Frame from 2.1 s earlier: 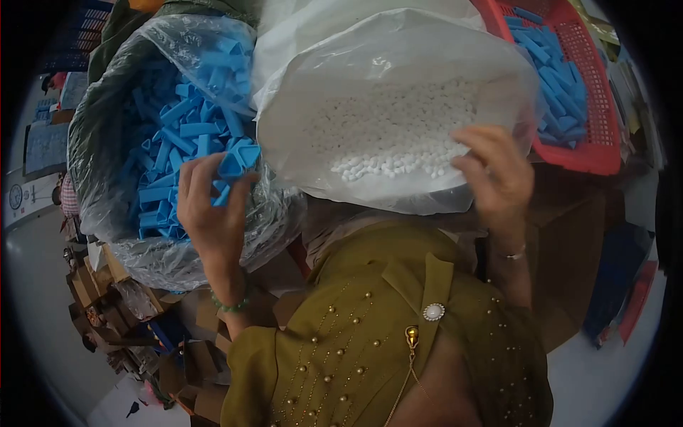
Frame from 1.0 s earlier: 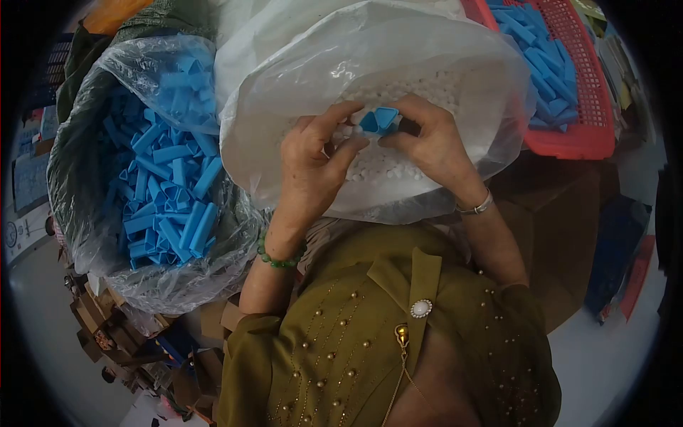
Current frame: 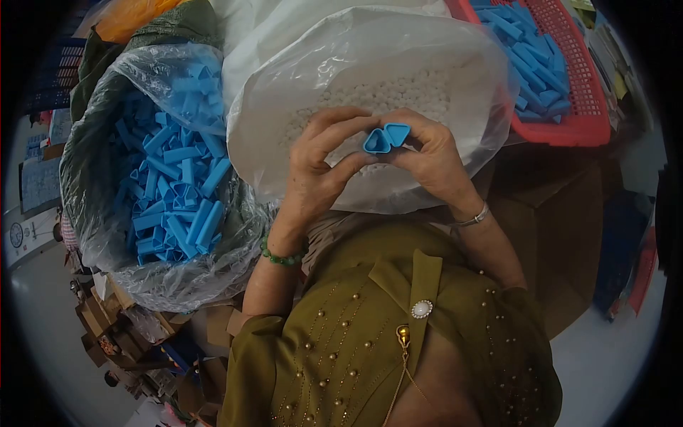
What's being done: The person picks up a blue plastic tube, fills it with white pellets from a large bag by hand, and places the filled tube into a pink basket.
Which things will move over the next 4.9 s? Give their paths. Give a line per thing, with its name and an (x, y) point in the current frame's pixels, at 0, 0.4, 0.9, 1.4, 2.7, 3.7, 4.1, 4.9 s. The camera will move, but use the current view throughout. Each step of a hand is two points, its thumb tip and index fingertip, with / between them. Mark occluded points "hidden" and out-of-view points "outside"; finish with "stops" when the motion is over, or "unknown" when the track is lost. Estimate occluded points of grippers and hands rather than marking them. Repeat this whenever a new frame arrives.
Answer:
blue triangular plastic tube: (384, 139) (378, 146) (425, 173) hidden hidden hidden hidden hidden
blue triangular plastic tube: (216, 176) (216, 176) (216, 176) (213, 163) (374, 122) (379, 139) (386, 159) hidden
left hand: (366, 154)/(368, 117) (365, 163)/(367, 134) (338, 198)/(346, 176) (202, 186)/(201, 167) (355, 141)/(349, 117) (370, 154)/(367, 120) (382, 176)/(386, 142) (196, 204)/(195, 197)
right hand: (381, 156)/(375, 132) (406, 141)/(363, 130) (421, 200)/(415, 122) (456, 121)/(455, 103) (388, 137)/(378, 118) (381, 153)/(372, 133) (404, 146)/(366, 141) (498, 108)/(501, 79)

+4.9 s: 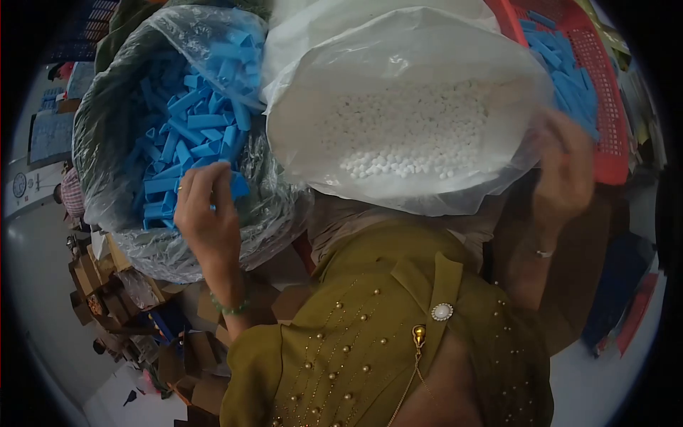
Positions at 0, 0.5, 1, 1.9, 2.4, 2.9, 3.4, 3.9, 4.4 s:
blue triangular plastic tube: (236, 187) (433, 125) (414, 124) (419, 146) (509, 168) hidden hidden hidden hidden
blue triangular plastic tube: hidden hidden hidden hidden hidden (219, 115) (413, 140) (415, 119) (417, 125)
left hand: (221, 174)/(221, 165) (383, 141)/(383, 107) (388, 136)/(389, 113) (411, 161)/(422, 123) (322, 171)/(322, 149) (228, 135)/(210, 120) (393, 155)/(409, 118) (390, 133)/(386, 112) (398, 139)/(400, 114)
right hand: (538, 133)/(547, 108) (435, 145)/(431, 125) (418, 142)/(415, 118) (439, 142)/(412, 122) (497, 187)/(505, 120) (505, 138)/(508, 117) (422, 167)/(419, 156) (425, 134)/(421, 114) (420, 142)/(417, 121)

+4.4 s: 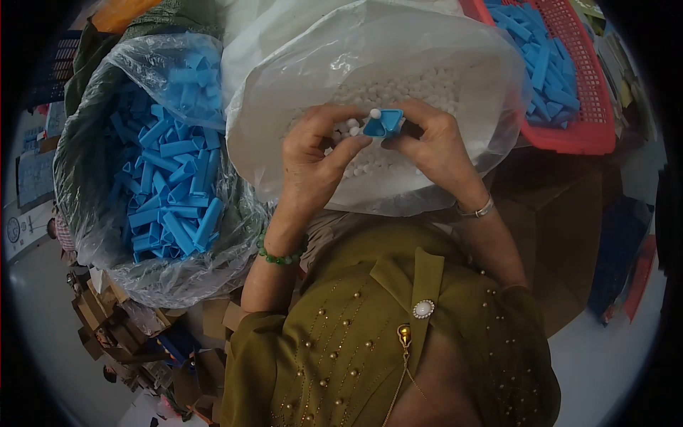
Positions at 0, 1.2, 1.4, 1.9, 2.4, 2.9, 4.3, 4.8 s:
blue triangular plastic tube: (383, 124) (381, 155) (391, 173) hidden hidden hidden hidden hidden
blue triangular plastic tube: hidden hidden hidden hidden (254, 194) (378, 125) (384, 152) (448, 154)
left hand: (363, 142)/(361, 116) (383, 167)/(387, 138) (387, 186)/(393, 162) (197, 146)/(187, 149) (229, 236)/(232, 227) (349, 145)/(347, 113) (369, 159)/(374, 132) (319, 193)/(317, 174)
right hand: (388, 141)/(382, 120) (383, 156)/(359, 125) (380, 178)/(356, 138) (558, 72)/(572, 49) (379, 195)/(363, 165) (394, 131)/(392, 119) (402, 138)/(372, 116) (446, 166)/(427, 121)

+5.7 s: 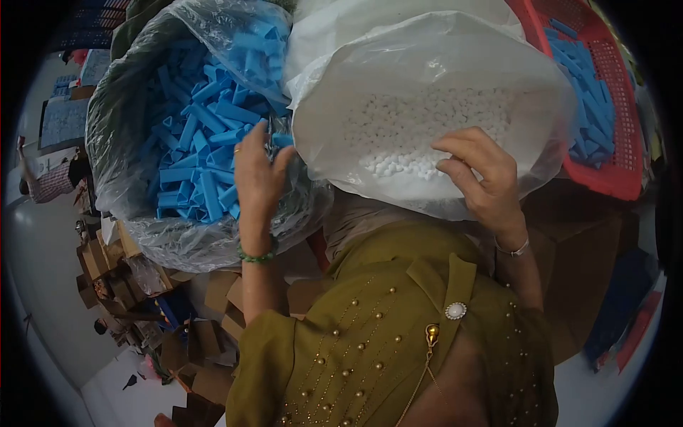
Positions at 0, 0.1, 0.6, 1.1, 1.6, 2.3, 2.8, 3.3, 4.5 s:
blue triangular plastic tube: hidden hidden (245, 136) (454, 127) (433, 125) (434, 135) (436, 136) (441, 155) hidden
left hand: (279, 149)/(267, 127) (285, 164)/(285, 142) (241, 166)/(234, 152) (394, 150)/(394, 119) (410, 130)/(410, 114) (426, 146)/(439, 114) (431, 152)/(440, 119) (429, 163)/(444, 141) (409, 144)/(402, 105)
right hand: (449, 162)/(443, 146) (453, 166)/(450, 152) (450, 169)/(447, 155) (467, 147)/(463, 127) (444, 144)/(437, 121) (443, 156)/(438, 132) (439, 160)/(434, 137) (452, 159)/(422, 129) (447, 143)/(453, 130)

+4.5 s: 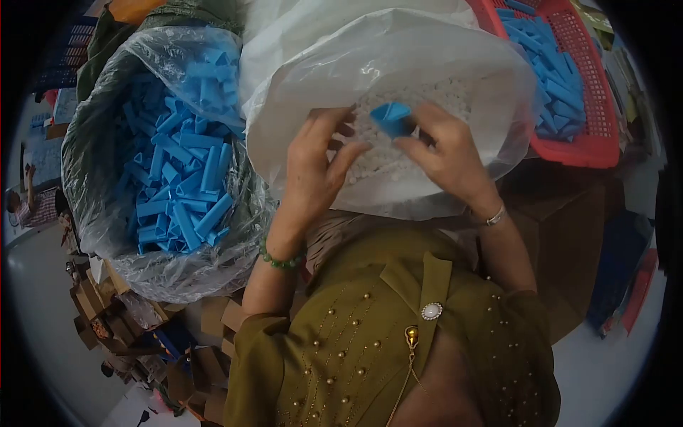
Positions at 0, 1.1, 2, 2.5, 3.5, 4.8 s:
blue triangular plastic tube: (393, 120) (396, 136) (398, 169) hidden hidden hidden
left hand: (365, 151)/(353, 113) (379, 151)/(388, 115) (400, 180)/(411, 138) (209, 176)/(195, 163) (358, 141)/(352, 113) (375, 151)/(379, 117)
right hand: (404, 143)/(409, 129) (404, 148)/(392, 129) (399, 180)/(372, 137) (569, 93)/(592, 76) (400, 133)/(396, 122) (398, 154)/(393, 135)

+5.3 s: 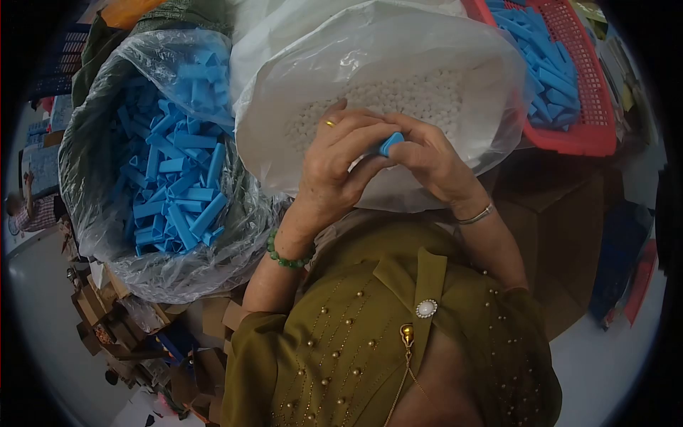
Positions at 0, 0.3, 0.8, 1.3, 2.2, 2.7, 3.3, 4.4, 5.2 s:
blue triangular plastic tube: (391, 145) (427, 157) hidden hidden hidden hidden hidden hidden hidden
blue triangular plastic tube: hidden hidden hidden (233, 161) (376, 121) (381, 124) (380, 133) hidden hidden
blue triangular plastic tube: hidden hidden hidden hidden hidden hidden hidden (174, 146) (415, 110)
left hand: (384, 157)/(390, 129) (345, 189)/(349, 168) (222, 158)/(216, 142) (209, 193)/(194, 170) (353, 132)/(349, 112) (364, 134)/(367, 101) (376, 147)/(377, 117) (183, 141)/(172, 132) (341, 147)/(340, 108)
right hand: (393, 145)/(365, 130) (418, 191)/(415, 115) (498, 105)/(501, 85) (391, 156)/(383, 141) (394, 132)/(392, 120) (395, 139)/(384, 117) (394, 130)/(381, 113) (501, 98)/(505, 77) (421, 122)/(417, 106)

